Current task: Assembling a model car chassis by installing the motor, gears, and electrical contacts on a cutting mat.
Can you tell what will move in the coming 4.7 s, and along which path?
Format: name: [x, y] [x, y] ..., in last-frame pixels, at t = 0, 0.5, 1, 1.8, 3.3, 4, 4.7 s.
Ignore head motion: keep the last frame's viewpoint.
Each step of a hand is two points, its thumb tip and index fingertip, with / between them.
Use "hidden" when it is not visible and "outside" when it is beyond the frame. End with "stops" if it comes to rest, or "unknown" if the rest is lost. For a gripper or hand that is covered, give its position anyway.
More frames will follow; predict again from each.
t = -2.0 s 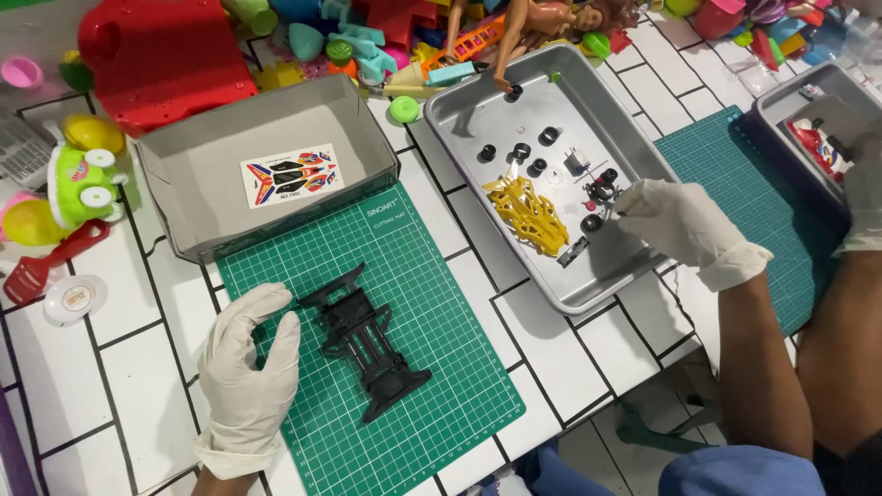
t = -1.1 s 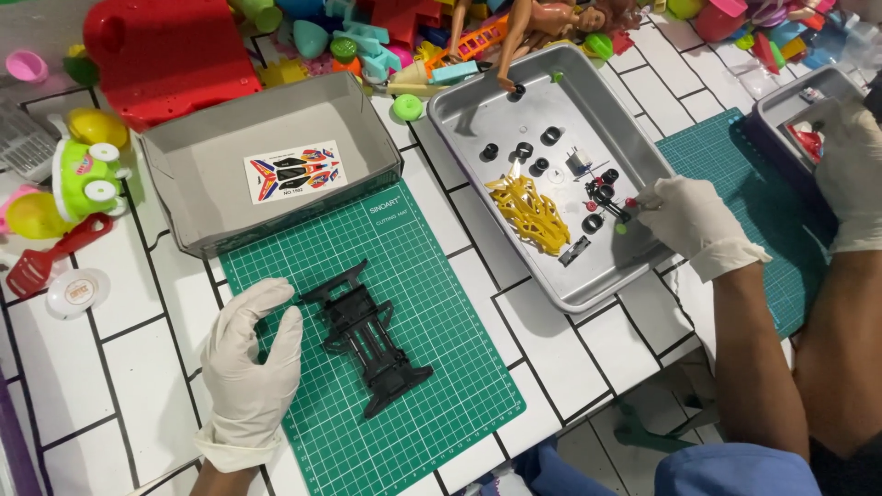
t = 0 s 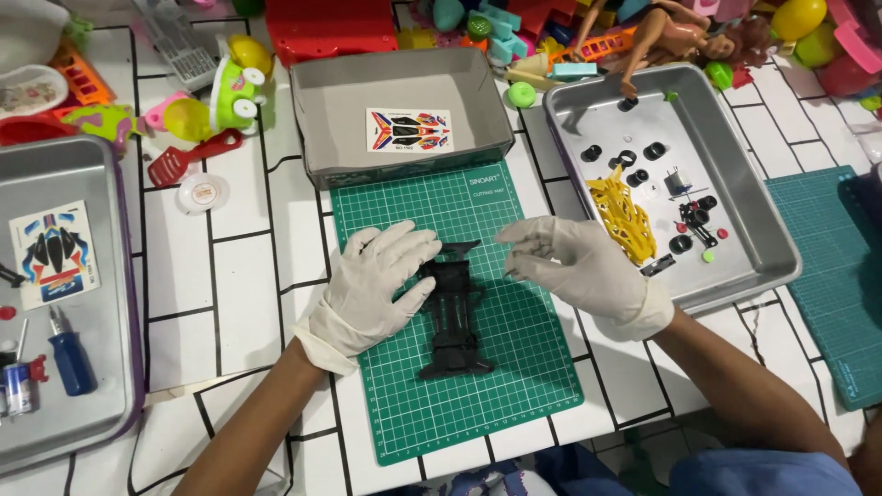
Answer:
small metal contact strip: hidden hidden [426, 273] hidden [441, 279] stops
left hand: [438, 280]/[439, 248] [441, 279]/[420, 282] [427, 271]/[418, 284] [463, 342]/[435, 234] [462, 344]/[436, 243] [462, 329]/[434, 226] [388, 262]/[423, 221]
right hand: [511, 272]/[496, 243] [430, 273]/[431, 264] [433, 276]/[428, 263] [443, 277]/[438, 258] [449, 275]/[443, 270] [561, 198]/[563, 142] [860, 186]/[765, 139]

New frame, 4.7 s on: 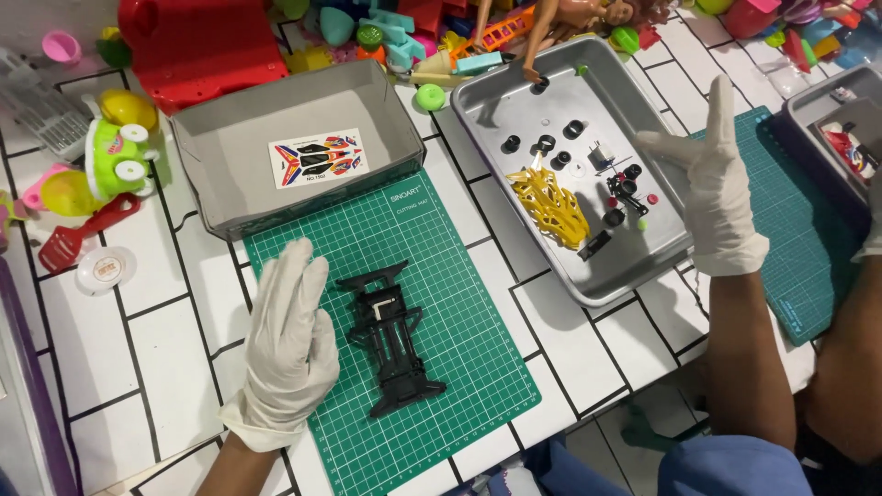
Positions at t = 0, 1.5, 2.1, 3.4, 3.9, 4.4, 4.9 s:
small metal contact strip: hidden hidden [334, 331] [374, 307] [365, 315] [363, 317] hidden
left hand: [299, 311]/[315, 268] [338, 313]/[304, 334] [343, 324]/[342, 320] [402, 377]/[331, 280] [414, 409]/[345, 275] stops
right hand: [736, 153]/[657, 108] [512, 232]/[509, 202] [347, 330]/[349, 316] [392, 303]/[361, 268] [380, 314]/[357, 296] [377, 317]/[354, 306] [379, 321]/[364, 318]

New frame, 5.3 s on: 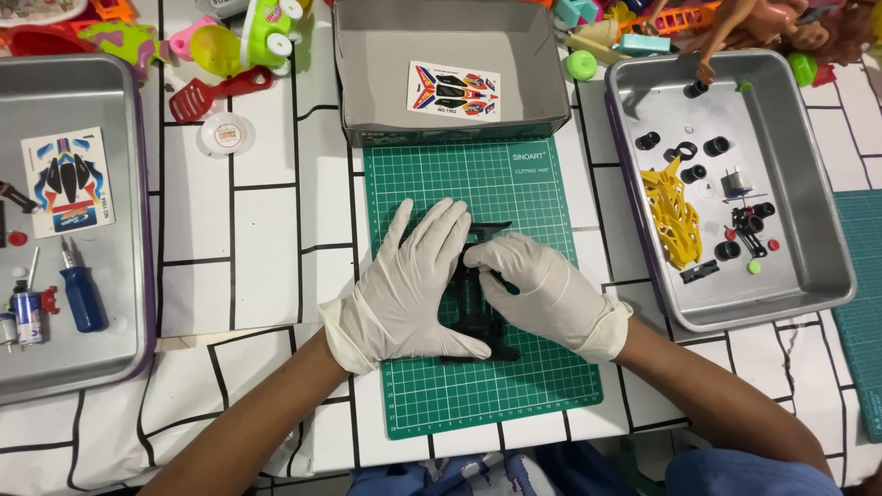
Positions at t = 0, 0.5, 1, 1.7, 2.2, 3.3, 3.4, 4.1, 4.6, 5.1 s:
left hand: [493, 369]/[470, 217] [493, 367]/[470, 217] [492, 367]/[467, 217] [494, 372]/[471, 219] [490, 375]/[469, 220] [496, 347]/[492, 211] [495, 346]/[492, 211] [490, 342]/[486, 219] [483, 332]/[484, 225] [535, 258]/[521, 245]
right hand: [481, 275]/[469, 267] [487, 272]/[472, 265] [490, 287]/[473, 269] [484, 270]/[487, 265] [510, 258]/[481, 239] [779, 176]/[779, 163] [782, 162]/[773, 152] [567, 236]/[554, 230] [717, 187]/[712, 153] [735, 185]/[737, 186]

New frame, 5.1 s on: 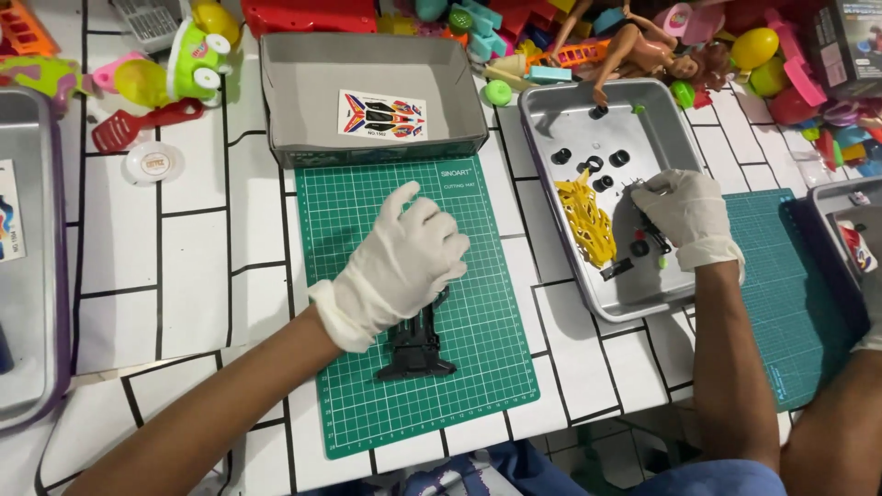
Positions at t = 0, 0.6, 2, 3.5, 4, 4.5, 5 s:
small silver motor with blue cap: hidden [669, 154] [417, 259] stops
left hand: [463, 264]/[449, 253] [476, 266]/[466, 255] [404, 280]/[401, 261] [404, 280]/[400, 267] [407, 285]/[399, 271] [406, 289]/[397, 270] [402, 290]/[400, 276]
right hand: [637, 191]/[641, 193] [664, 159]/[673, 135] [418, 254]/[421, 229] [412, 261]/[415, 233] [410, 263]/[412, 237] [408, 268]/[412, 240] [417, 263]/[415, 240]

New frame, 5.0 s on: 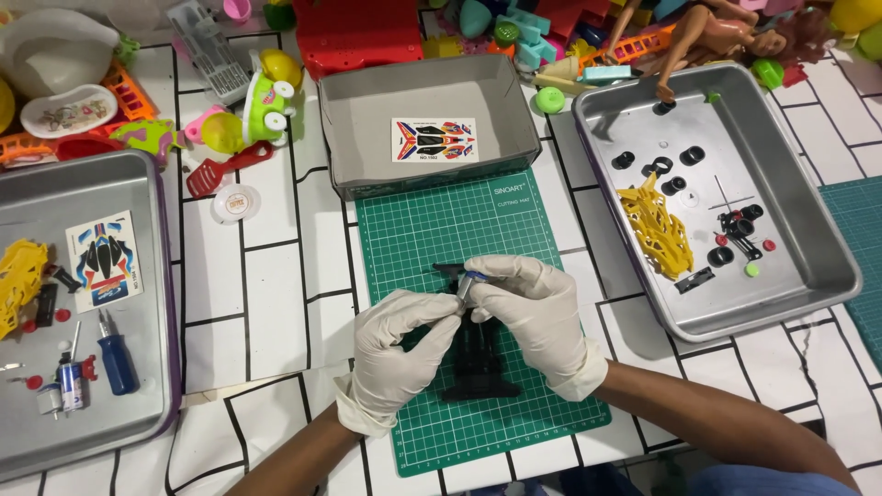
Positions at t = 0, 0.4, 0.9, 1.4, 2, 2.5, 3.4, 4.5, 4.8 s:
left hand: [460, 318]/[457, 305] [460, 318]/[457, 305] [460, 318]/[455, 310] [460, 322]/[454, 323] [463, 316]/[451, 316] [460, 312]/[454, 309] [455, 314]/[457, 312] stops
right hand: [474, 290]/[471, 266] [476, 297]/[476, 270] [475, 298]/[476, 272] [472, 297]/[467, 273] [465, 317]/[471, 279] [467, 293]/[474, 263] [476, 299]/[478, 270] [474, 310]/[470, 278] [468, 318]/[473, 273]

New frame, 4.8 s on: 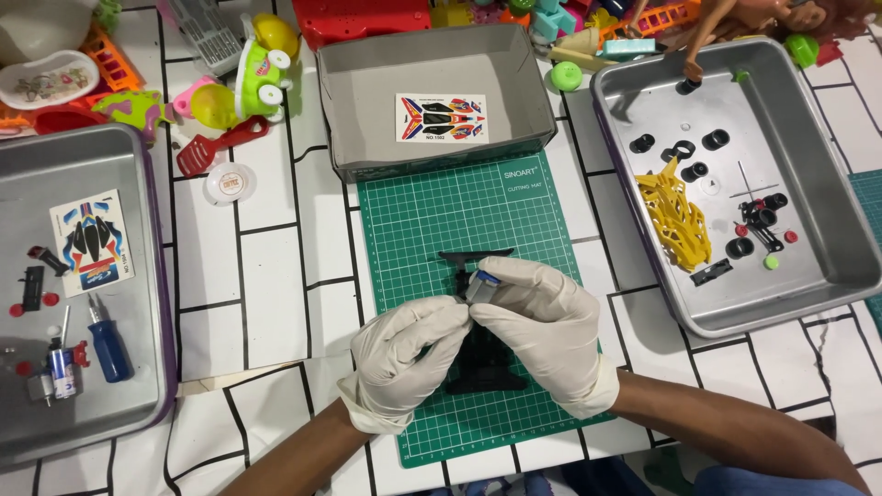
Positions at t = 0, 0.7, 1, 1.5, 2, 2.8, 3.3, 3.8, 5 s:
small silver motor with blue cap: [482, 288] [477, 296] [474, 298] [473, 302] [474, 306] [476, 301] [474, 300] [473, 296] [473, 284]
left hand: [467, 319]/[461, 313] [466, 311]/[466, 304] [466, 316]/[470, 309] [466, 329]/[470, 322] [468, 336]/[472, 332] [471, 328]/[458, 296] [469, 331]/[457, 304] [471, 323]/[459, 296] [483, 300]/[458, 256]
right hand: [476, 315]/[483, 267] [476, 302]/[477, 268] [475, 305]/[474, 273] [475, 307]/[471, 276] [475, 315]/[472, 285] [481, 306]/[478, 277] [474, 310]/[475, 282] [474, 307]/[477, 283] [480, 292]/[485, 280]

